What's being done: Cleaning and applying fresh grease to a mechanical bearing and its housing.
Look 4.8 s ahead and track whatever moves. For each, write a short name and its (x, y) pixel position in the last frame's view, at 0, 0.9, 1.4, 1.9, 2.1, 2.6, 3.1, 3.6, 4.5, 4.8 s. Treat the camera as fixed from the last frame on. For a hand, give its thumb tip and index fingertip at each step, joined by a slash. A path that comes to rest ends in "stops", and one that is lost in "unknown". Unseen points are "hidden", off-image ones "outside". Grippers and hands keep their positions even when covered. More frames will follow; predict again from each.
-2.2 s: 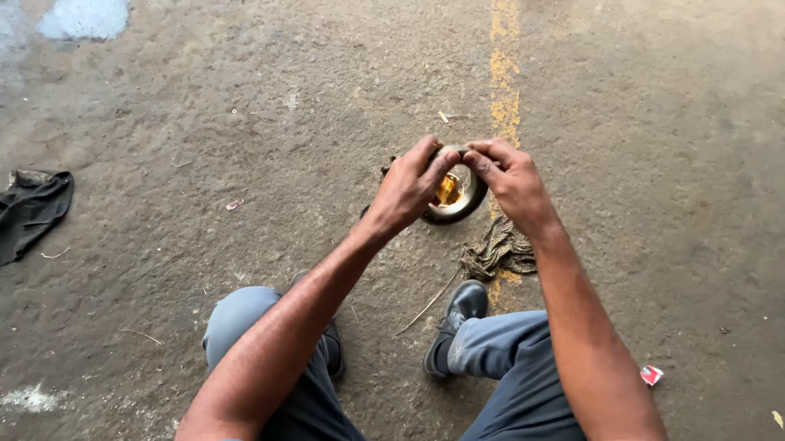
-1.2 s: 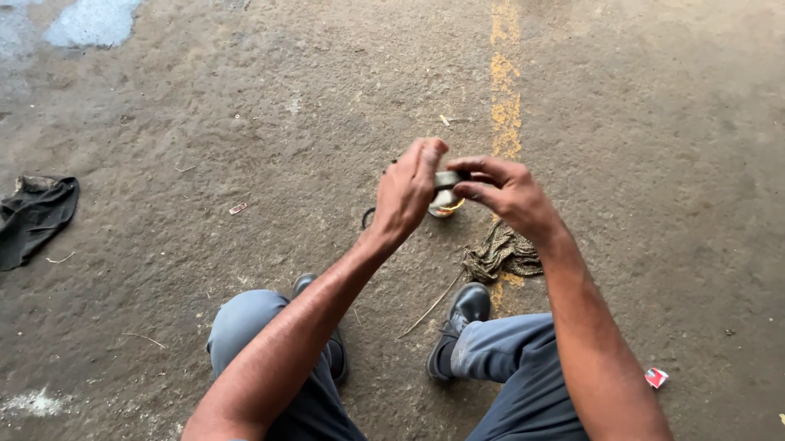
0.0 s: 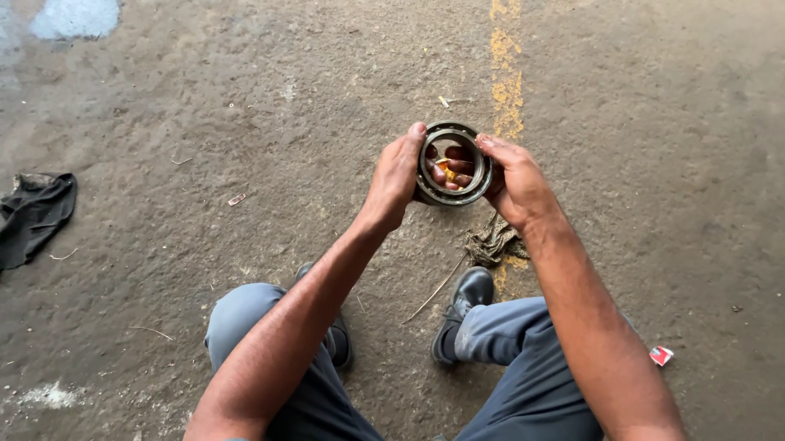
steel ball bearing ring: (451, 164) (443, 144) (411, 122) (400, 119) (418, 136) (391, 128) (414, 119) (431, 132) (404, 116) (401, 116)
left hand: (415, 125)/(434, 150) (389, 114)/(420, 137) (352, 115)/(387, 125) (345, 108)/(378, 121) (373, 113)/(399, 128) (344, 114)/(368, 124) (362, 103)/(393, 113) (383, 107)/(411, 122) (357, 95)/(384, 109) (362, 99)/(385, 110)
right hand: (484, 138)/(463, 138) (502, 127)/(474, 126) (469, 159)/(447, 140) (492, 169)/(468, 125) (475, 167)/(460, 104) (459, 201)/(431, 160) (490, 128)/(472, 87) (457, 102)/(481, 46) (462, 167)/(433, 136) (475, 161)/(454, 107)

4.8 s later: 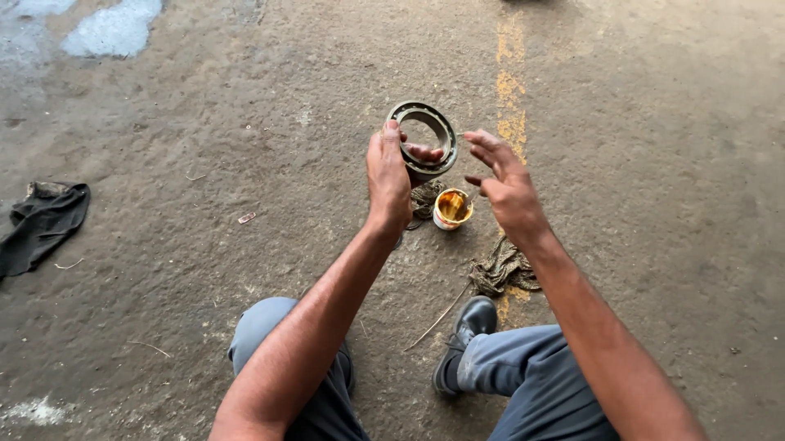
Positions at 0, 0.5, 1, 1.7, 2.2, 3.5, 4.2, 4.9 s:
steel ball bearing ring: (421, 140) (426, 133) (465, 172) (474, 159) (461, 165) (476, 159) (477, 167) (450, 187)
left hand: (386, 122)/(406, 133) (406, 122)/(417, 127) (447, 143)/(452, 128) (437, 187)/(429, 147) (414, 188)/(403, 150) (425, 138)/(437, 138) (377, 113)/(415, 105) (360, 106)/(391, 83)
right hand: (488, 185)/(471, 134) (441, 210)/(426, 165) (502, 151)/(488, 145) (488, 152)/(491, 138) (485, 152)/(480, 138) (493, 142)/(491, 131) (514, 142)/(500, 134) (464, 167)/(455, 157)

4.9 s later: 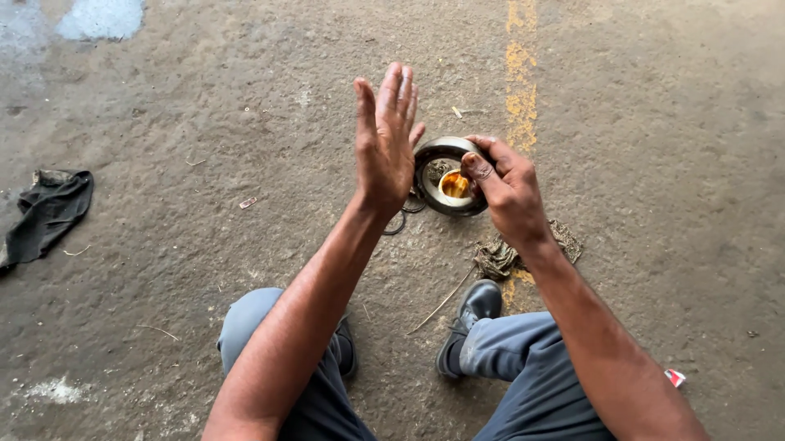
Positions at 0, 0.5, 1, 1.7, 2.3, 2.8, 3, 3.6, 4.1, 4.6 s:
steel ball bearing ring: (454, 176) (489, 141) (451, 149) (441, 160) (437, 156) (428, 156) (433, 159) (422, 156) (417, 146) (430, 165)
left hand: (357, 92)/(391, 66) (411, 112)/(460, 133) (406, 120)/(437, 144) (402, 124)/(438, 138) (399, 124)/(440, 133) (389, 121)/(429, 133) (393, 122)/(427, 139) (380, 121)/(419, 128) (380, 108)/(403, 125) (398, 126)/(431, 126)
right hand: (468, 155)/(459, 144) (539, 124)/(519, 124) (490, 151)/(482, 113) (495, 166)/(479, 121) (455, 183)/(443, 121) (472, 186)/(442, 145) (471, 178)/(449, 130) (453, 186)/(422, 167) (472, 178)/(448, 147) (456, 180)/(436, 132)

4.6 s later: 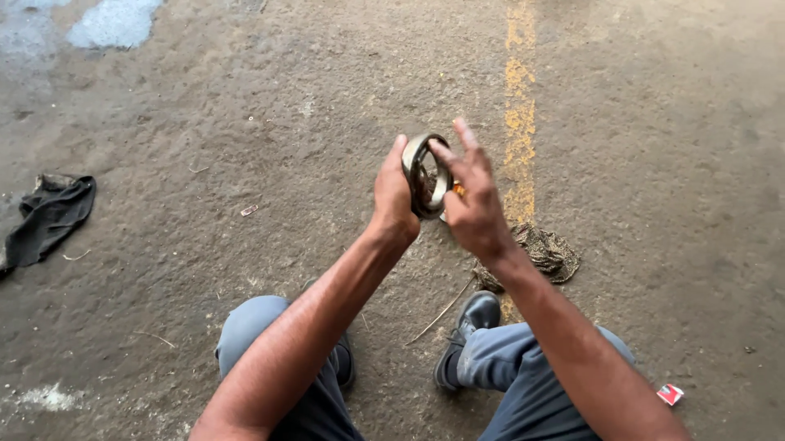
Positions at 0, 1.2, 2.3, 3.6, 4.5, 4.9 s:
steel ball bearing ring: (428, 176) (435, 174) (413, 150) (456, 168) (432, 153) (458, 183)
left hand: (397, 138)/(429, 138) (397, 131)/(427, 140) (373, 116)/(390, 125) (418, 131)/(437, 162) (396, 124)/(417, 146) (450, 175)/(466, 176)
right hand: (453, 191)/(434, 145) (490, 179)/(452, 153) (471, 202)/(447, 155) (508, 153)/(484, 156) (454, 191)/(454, 159) (465, 194)/(463, 140)

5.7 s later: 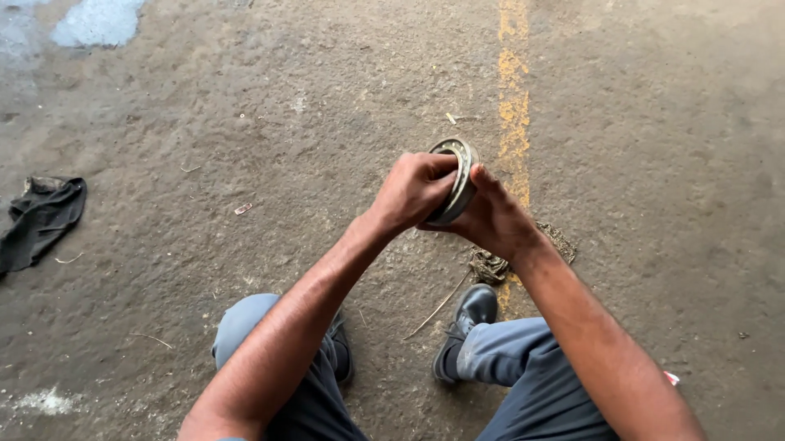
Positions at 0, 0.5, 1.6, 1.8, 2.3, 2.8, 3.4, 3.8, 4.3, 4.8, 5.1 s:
steel ball bearing ring: (450, 181) (448, 177) (444, 180) (450, 187) (446, 176) (448, 138) (437, 145) (434, 154) (442, 178) (455, 174) (471, 184)
left hand: (465, 169)/(464, 176) (455, 161)/(461, 175) (452, 156)/(467, 171) (458, 163)/(470, 172) (455, 152)/(470, 159) (458, 114)/(468, 119) (439, 122)/(451, 131) (439, 140)/(452, 146) (452, 157)/(460, 166) (463, 159)/(470, 169) (478, 165)/(487, 175)
right hand: (479, 171)/(428, 171) (465, 190)/(443, 151) (419, 233)/(451, 129) (440, 195)/(453, 145) (439, 184)/(449, 128) (445, 154)/(453, 94) (439, 125)/(442, 111) (411, 178)/(435, 114) (445, 136)/(444, 137) (466, 125)/(451, 118) (479, 131)/(472, 129)

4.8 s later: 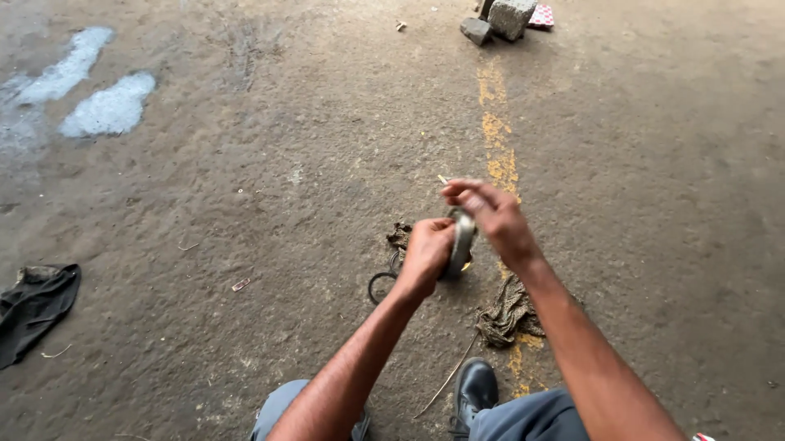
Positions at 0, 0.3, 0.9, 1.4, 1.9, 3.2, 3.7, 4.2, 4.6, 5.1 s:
steel ball bearing ring: (459, 244) (476, 255) (468, 246) (472, 248) (463, 246) (453, 233) (454, 235) (461, 239) (453, 233) (451, 230)
left hand: (467, 229)/(474, 238) (483, 236)/(492, 244) (481, 228)/(489, 234) (482, 228)/(493, 237) (472, 227)/(482, 235) (467, 214)/(481, 218) (469, 215)/(483, 217) (474, 224)/(484, 229) (466, 221)/(470, 221) (456, 213)/(467, 219)
right hand: (467, 198)/(451, 191) (480, 199)/(472, 196) (481, 189)/(474, 176) (487, 185)/(479, 173) (479, 188)/(463, 170) (494, 186)/(483, 174) (486, 196)/(478, 200) (480, 207)/(474, 199) (449, 219)/(440, 190) (445, 230)/(444, 185)

